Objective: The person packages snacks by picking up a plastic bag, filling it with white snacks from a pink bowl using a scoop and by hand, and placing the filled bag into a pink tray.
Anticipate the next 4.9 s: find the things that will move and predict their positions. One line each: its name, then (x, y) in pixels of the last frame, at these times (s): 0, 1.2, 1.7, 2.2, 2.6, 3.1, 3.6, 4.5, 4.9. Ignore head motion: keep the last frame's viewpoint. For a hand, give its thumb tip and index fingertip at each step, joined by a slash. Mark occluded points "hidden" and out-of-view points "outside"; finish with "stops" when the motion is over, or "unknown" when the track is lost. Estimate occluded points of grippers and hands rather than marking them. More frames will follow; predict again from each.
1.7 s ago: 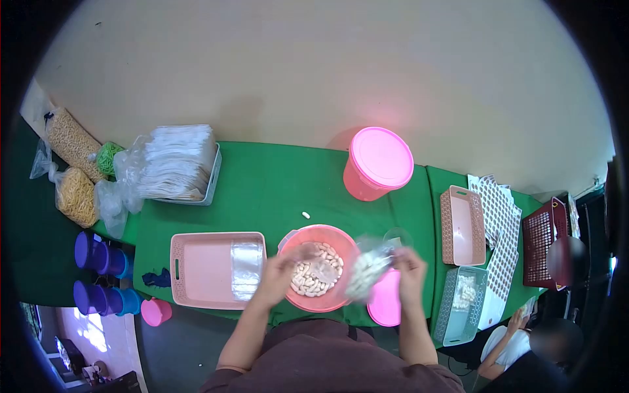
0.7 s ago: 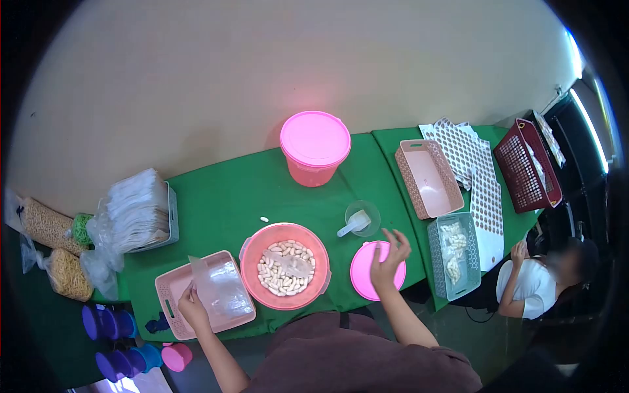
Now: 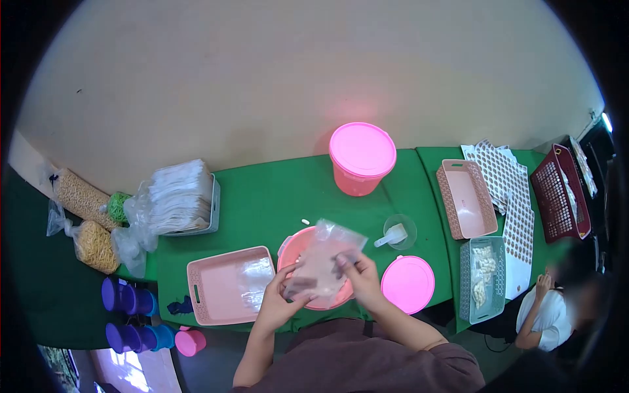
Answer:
clear plastic snack bag: (324, 259) (314, 250) (310, 261) (311, 273) (298, 269) (295, 234) (291, 231) (288, 224) (293, 226)
left hand: (312, 295)/(301, 268) (317, 275)/(297, 254) (329, 285)/(320, 257) (327, 280)/(313, 265) (303, 262)/(296, 254) (305, 234)/(289, 221) (302, 229)/(290, 218) stops
right hand: (333, 266)/(326, 265) (330, 268)/(328, 254) (331, 274)/(328, 265) (332, 274)/(337, 237) (314, 292)/(309, 252) (329, 274)/(328, 260) (324, 258)/(318, 252) (326, 258)/(320, 258) (335, 271)/(331, 272)

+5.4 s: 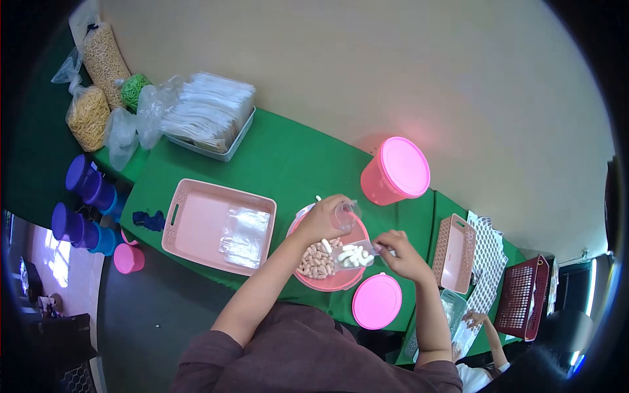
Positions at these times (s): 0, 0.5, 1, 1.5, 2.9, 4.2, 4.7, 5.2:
clear plastic snack bag: (344, 215) (347, 235) (342, 218) (341, 212) (341, 207) (406, 254) (447, 310) (451, 314)
clear plastic snack bag: hidden hidden hidden hidden hidden hidden (245, 225) (351, 262)
clear plastic scoop: (358, 254) (376, 234) (368, 256) (324, 261) (370, 250) (336, 257) (336, 257) hidden
left hand: (350, 224)/(348, 202) (348, 249)/(357, 221) (349, 233)/(351, 207) (348, 219)/(343, 199) (346, 217)/(336, 193) (288, 200)/(297, 204) (236, 230)/(231, 229) (326, 270)/(324, 252)
right hand: (379, 251)/(375, 250) (395, 234)/(398, 227) (375, 256)/(382, 248) (326, 258)/(327, 255) (386, 251)/(388, 245) (439, 257)/(434, 252) (437, 299)/(453, 304) (367, 279)/(367, 269)

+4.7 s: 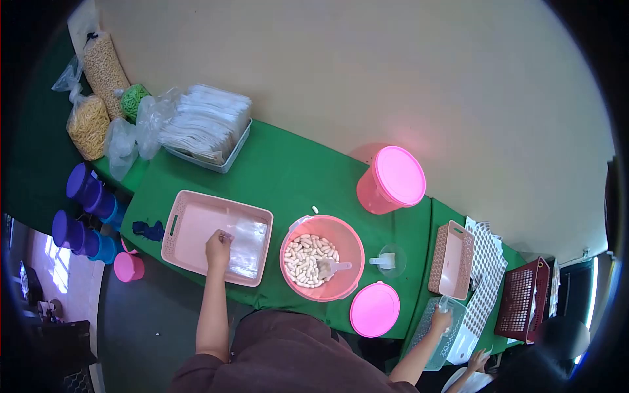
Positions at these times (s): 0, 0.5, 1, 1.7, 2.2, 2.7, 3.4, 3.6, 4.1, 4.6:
clear plastic snack bag: (243, 236) (345, 272) (320, 251) (339, 285) (318, 275) (259, 248) (290, 233) (290, 233) (293, 247) (329, 259)
clear plastic scoop: (331, 267) hidden hidden hidden hidden (331, 266) (316, 259) (312, 257) (347, 263) (374, 270)
left hand: (234, 240)/(228, 239) (319, 280)/(317, 263) (308, 248)/(303, 236) (338, 296)/(349, 270) (334, 285)/(321, 256) (283, 244)/(246, 225) (300, 240)/(288, 221) (299, 239)/(288, 221) (310, 248)/(290, 224) (351, 281)/(357, 248)
right hand: (435, 306)/(451, 310) (360, 289)/(360, 278) (341, 288)/(340, 282) (345, 291)/(356, 292) (332, 302)/(358, 254) (329, 272)/(336, 243) (315, 261)/(311, 259) (314, 262)/(313, 261) (368, 267)/(368, 264) (397, 275)/(405, 257)

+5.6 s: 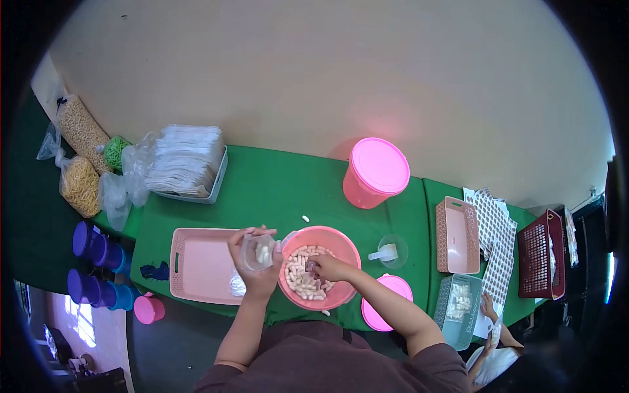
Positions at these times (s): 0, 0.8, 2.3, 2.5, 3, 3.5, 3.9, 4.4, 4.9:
clear plastic snack bag: (258, 253) (286, 252) (330, 279) (335, 280) (365, 289) (460, 297) (460, 303) stops
clear plastic scoop: (313, 266) (339, 260) hidden hidden (321, 274) stops
left hand: (280, 246)/(252, 229) (293, 258)/(283, 233) (327, 264)/(326, 251) (336, 271)/(337, 261) (318, 267)/(328, 264) (246, 276)/(230, 265) (248, 274)/(239, 269) stops
right hand: (313, 268)/(307, 267) (373, 242)/(364, 243) (340, 277)/(341, 263) (344, 270)/(343, 261) (389, 267)/(381, 265) (468, 301)/(474, 302) (377, 298)/(382, 289) (347, 306)/(351, 298) (432, 295)/(436, 291)

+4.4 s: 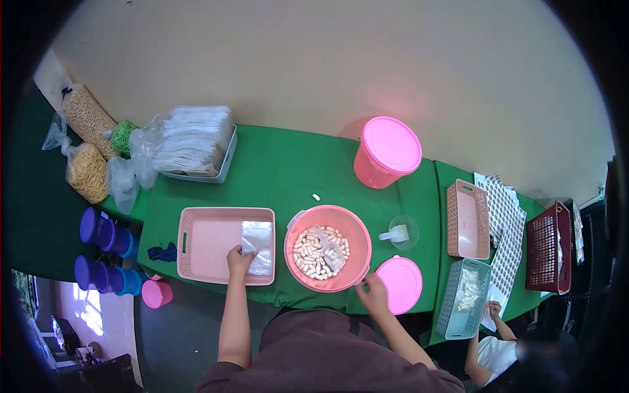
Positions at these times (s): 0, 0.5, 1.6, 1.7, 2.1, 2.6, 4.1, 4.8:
clear plastic snack bag: (257, 248) (257, 248) (257, 248) (257, 248) (257, 248) (256, 248) (299, 213) (354, 237)
left hand: (256, 253)/(246, 251) (256, 254)/(244, 251) (255, 252)/(243, 249) (256, 252)/(245, 250) (256, 252)/(246, 250) (256, 253)/(246, 250) (261, 246)/(226, 223) (326, 257)/(314, 226)
right hand: (357, 287)/(361, 278) (443, 278)/(447, 274) (416, 310)/(408, 313) (416, 309)/(412, 313) (407, 236)/(411, 228) (320, 203)/(313, 199) (335, 249)/(333, 246) (342, 252)/(350, 245)

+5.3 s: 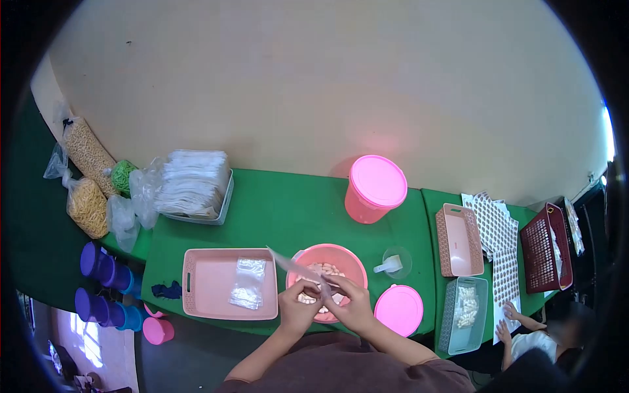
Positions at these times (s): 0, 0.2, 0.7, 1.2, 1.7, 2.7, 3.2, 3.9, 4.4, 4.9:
clear plastic snack bag: (303, 272) (300, 280) (321, 265) (331, 266) (318, 288) (402, 363) (283, 348) (178, 317) (207, 314) (259, 301)
clear plastic scoop: (330, 286) (330, 286) (330, 286) (330, 286) (330, 286) (330, 286) (330, 286) (320, 284) (313, 283) (309, 310)
open pink snack bowl: (326, 283) (326, 283) (326, 283) (326, 283) (326, 283) (326, 283) (326, 283) (326, 283) (326, 283) (318, 303)
left hand: (326, 296)/(317, 289) (333, 299)/(327, 293) (331, 293)/(324, 282) (328, 292)/(326, 284) (338, 319)/(336, 317) (421, 370)/(404, 350) (250, 347)/(242, 333) (190, 317)/(173, 303) (222, 317)/(207, 302) (273, 307)/(261, 288)
right hand: (327, 295)/(327, 276) (333, 291)/(331, 276) (326, 298)/(322, 281) (343, 290)/(352, 282) (341, 306)/(344, 305) (403, 385)/(419, 350) (340, 355)/(337, 344) (331, 279)/(331, 276) (323, 289)/(321, 284) (313, 308)/(315, 308)

